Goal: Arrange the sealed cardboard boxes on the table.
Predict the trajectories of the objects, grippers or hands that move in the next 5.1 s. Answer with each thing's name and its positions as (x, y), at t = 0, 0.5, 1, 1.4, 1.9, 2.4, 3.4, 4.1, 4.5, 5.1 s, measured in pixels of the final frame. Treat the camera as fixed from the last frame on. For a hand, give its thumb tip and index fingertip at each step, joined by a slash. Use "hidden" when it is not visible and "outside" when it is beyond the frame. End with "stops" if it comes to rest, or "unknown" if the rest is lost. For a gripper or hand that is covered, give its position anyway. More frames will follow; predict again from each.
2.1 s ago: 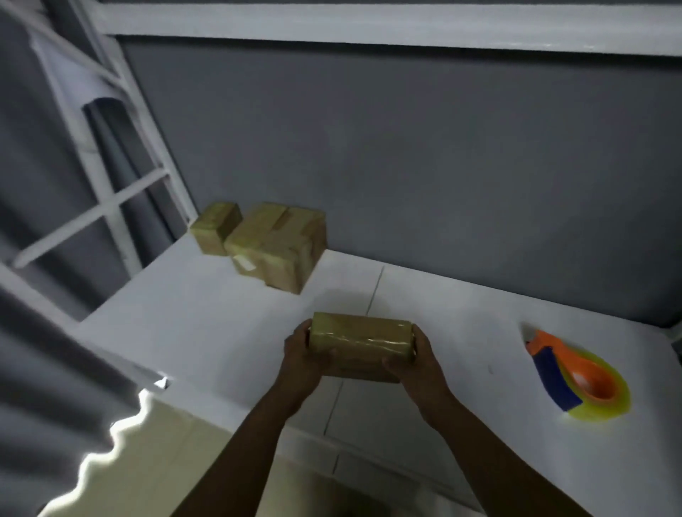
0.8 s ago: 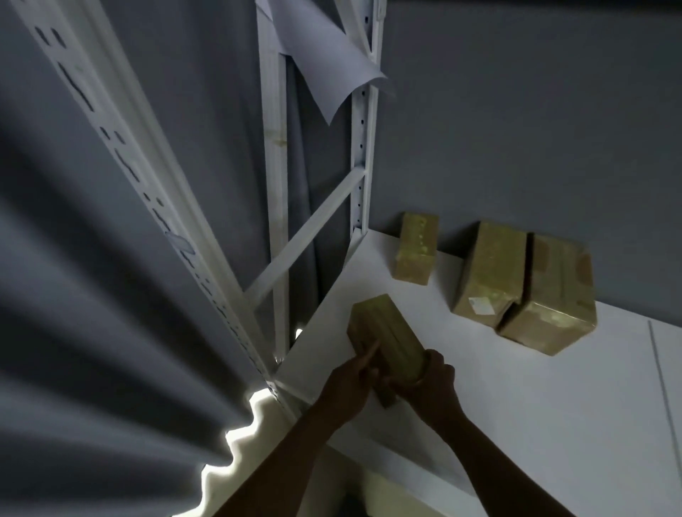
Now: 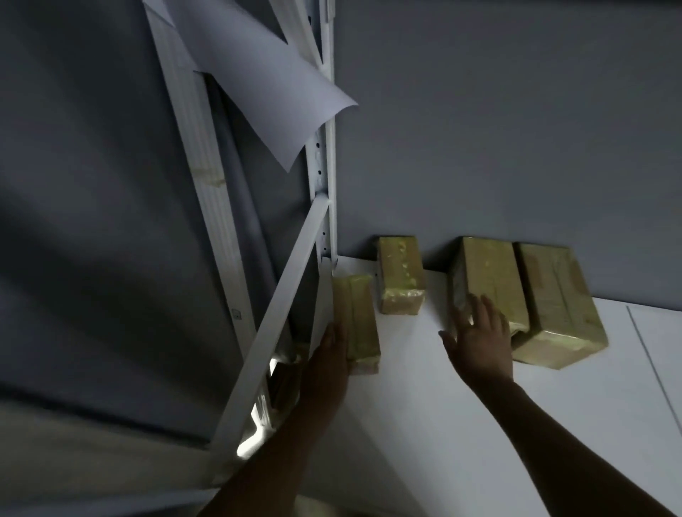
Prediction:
narrow taped cardboard box: (357, 322) (377, 281) (399, 277) stops
small short taped cardboard box: (401, 274) (401, 274) (438, 275) stops
left hand: (354, 350)/(337, 314) (391, 303)/(377, 286) (391, 296)/(389, 265) (393, 347)/(380, 306) outside/(323, 484) outside/(193, 514) (208, 446)/(228, 418) (248, 405)/(247, 387) (255, 410)/(262, 400) (259, 425)/(269, 402)
right hand: (441, 334)/(453, 305) (466, 323)/(476, 283) (462, 324)/(479, 284) (446, 348)/(462, 311) outside/(400, 485) outside (198, 493)/(226, 457) (261, 428)/(274, 411) (277, 422)/(278, 402) (269, 410)/(275, 403)

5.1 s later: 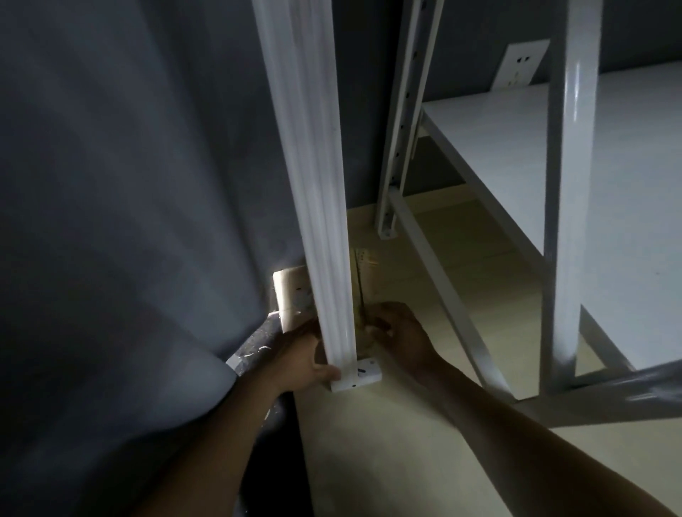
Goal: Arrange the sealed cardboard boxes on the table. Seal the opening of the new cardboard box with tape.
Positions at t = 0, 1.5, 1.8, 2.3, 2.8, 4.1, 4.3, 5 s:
cardboard box with yellow tape and label: (356, 301) (445, 333) hidden hidden hidden hidden hidden hidden
left hand: (349, 375)/(335, 328) (403, 364)/(350, 337) unknown
right hand: (360, 328)/(358, 314) (432, 451)/(480, 311) unknown

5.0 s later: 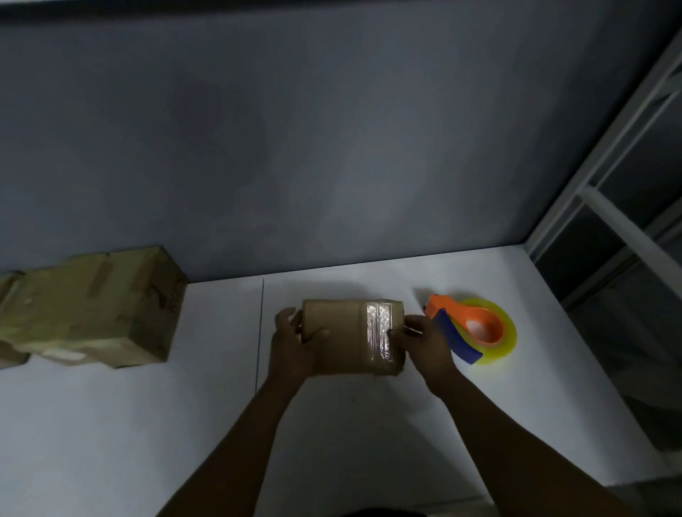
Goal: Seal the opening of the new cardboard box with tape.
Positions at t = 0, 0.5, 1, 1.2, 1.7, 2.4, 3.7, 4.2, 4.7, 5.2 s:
cardboard box with yellow tape and label: (353, 337) (355, 309) (343, 316) (350, 318) (376, 312) (388, 314) (379, 324) stops
blue and orange tape dispenser: (471, 328) (471, 328) (471, 328) (471, 328) (471, 324) (464, 291) (426, 261) (432, 274) (442, 280) (415, 293)
left hand: (332, 333)/(297, 307) (318, 302)/(298, 282) (330, 312)/(315, 291) (340, 318)/(324, 292) (364, 315)/(347, 288) (372, 290)/(353, 283) (361, 229)/(362, 232) (364, 247)/(361, 236) (348, 245)/(343, 248) (331, 289)/(331, 291)
right hand: (390, 335)/(398, 321) (387, 312)/(388, 284) (361, 312)/(382, 280) (371, 318)/(389, 283) (438, 336)/(451, 311) (491, 285)/(488, 270) (438, 283)/(429, 233) (446, 307)/(436, 247) (463, 293)/(442, 245) (425, 304)/(408, 266)

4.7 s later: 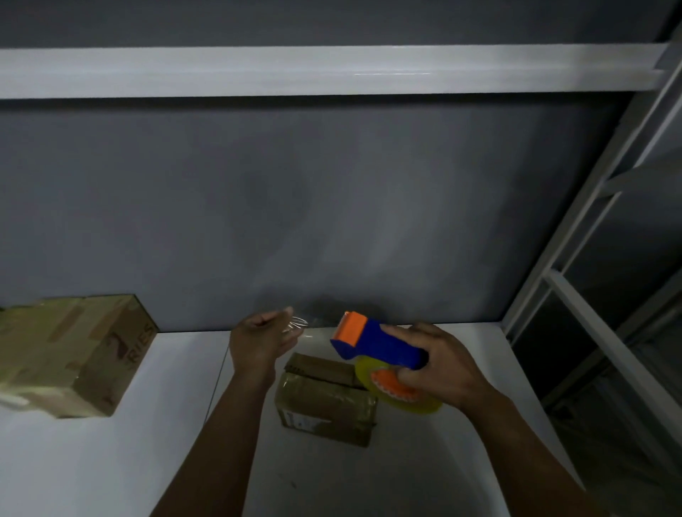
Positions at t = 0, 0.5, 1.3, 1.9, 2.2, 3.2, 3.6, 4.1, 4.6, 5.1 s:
cardboard box with yellow tape and label: (327, 399) (327, 399) (327, 399) (327, 399) (329, 402) (339, 411) (339, 409) (337, 408) (307, 392) (310, 390)
blue and orange tape dispenser: (386, 357) (354, 368) (325, 366) (321, 367) (325, 366) (350, 379) (376, 387) (391, 402) (361, 388) (395, 410)
left hand: (293, 313)/(288, 315) (278, 355)/(276, 357) (273, 374)/(274, 374) (273, 370)/(260, 357) (290, 369)/(292, 355) (303, 361)/(295, 349) (303, 361)/(295, 350) (318, 383)/(319, 358) (310, 380)/(312, 367) (316, 375)/(314, 362)
right hand: (393, 375)/(382, 322) (360, 383)/(350, 339) (335, 379)/(339, 348) (327, 378)/(334, 351) (329, 381)/(334, 350) (354, 406)/(355, 359) (387, 411)/(381, 364) (393, 426)/(390, 384) (363, 407)/(359, 366) (392, 428)/(390, 384)

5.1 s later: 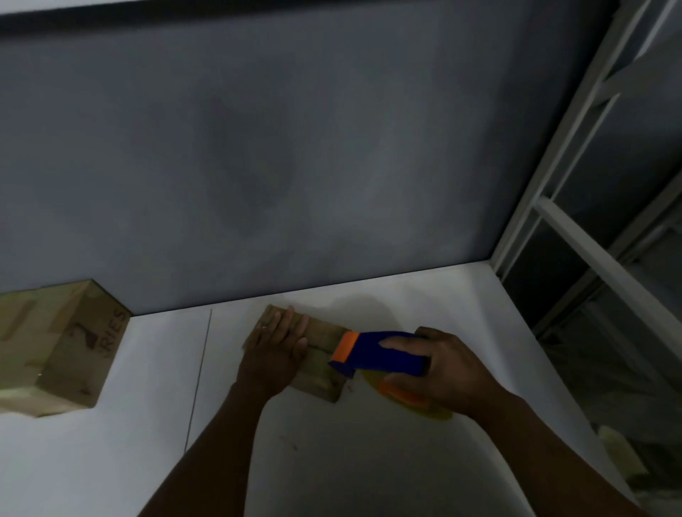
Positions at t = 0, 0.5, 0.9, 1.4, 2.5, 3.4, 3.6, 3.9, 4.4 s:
blue and orange tape dispenser: (386, 362) (384, 366) (388, 363) (394, 372) (417, 360) (440, 353) stops
left hand: (302, 337)/(300, 324) (331, 357)/(334, 328) (318, 341)/(316, 334) (334, 347)/(323, 328) (330, 348)/(317, 336) (311, 335)/(299, 327) (299, 348)/(276, 325) (295, 384)/(280, 335) (296, 357)/(280, 327)
right hand: (385, 381)/(379, 336) (390, 386)/(381, 335) (394, 388)/(390, 339) (394, 399)/(393, 365) (423, 344)/(439, 325) (416, 331)/(418, 320) (375, 345)/(371, 333) (327, 367)/(348, 322) (332, 348)/(343, 321)

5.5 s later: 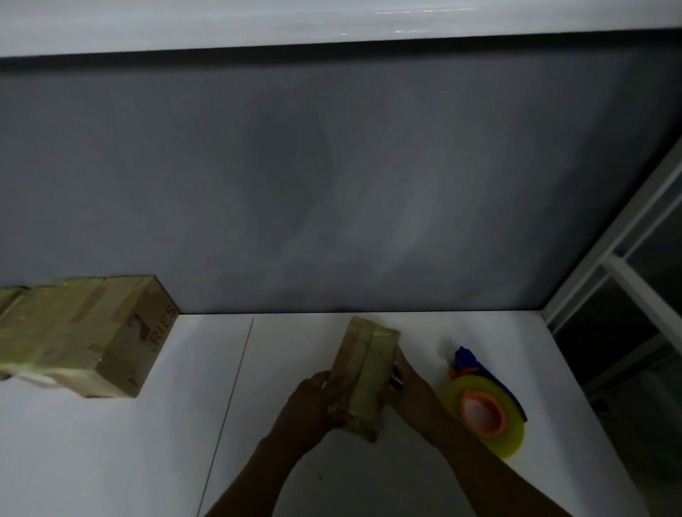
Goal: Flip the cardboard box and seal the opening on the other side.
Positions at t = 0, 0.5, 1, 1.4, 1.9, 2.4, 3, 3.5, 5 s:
cardboard box with yellow tape and label: (362, 376) (401, 364) (416, 370) (404, 373) (408, 406) stops
blue and orange tape dispenser: (483, 404) (477, 405) (473, 426) (466, 434) (443, 366) (421, 370) (433, 358) (430, 362) (428, 398)
left hand: (356, 417)/(352, 371) (383, 385)/(384, 362) (395, 403)/(383, 364) (376, 394)/(364, 372) (383, 301)/(389, 312) (373, 327)/(379, 328) (372, 315)/(382, 322) (370, 330)/(375, 329) (352, 384)/(324, 360)
right hand: (370, 382)/(386, 344) (467, 404)/(506, 391) (485, 431)/(500, 412) (473, 432)/(487, 400) (456, 395)/(469, 319) (430, 410)/(433, 350) (441, 401)/(450, 344) (442, 412)/(442, 342) (435, 426)/(424, 370)

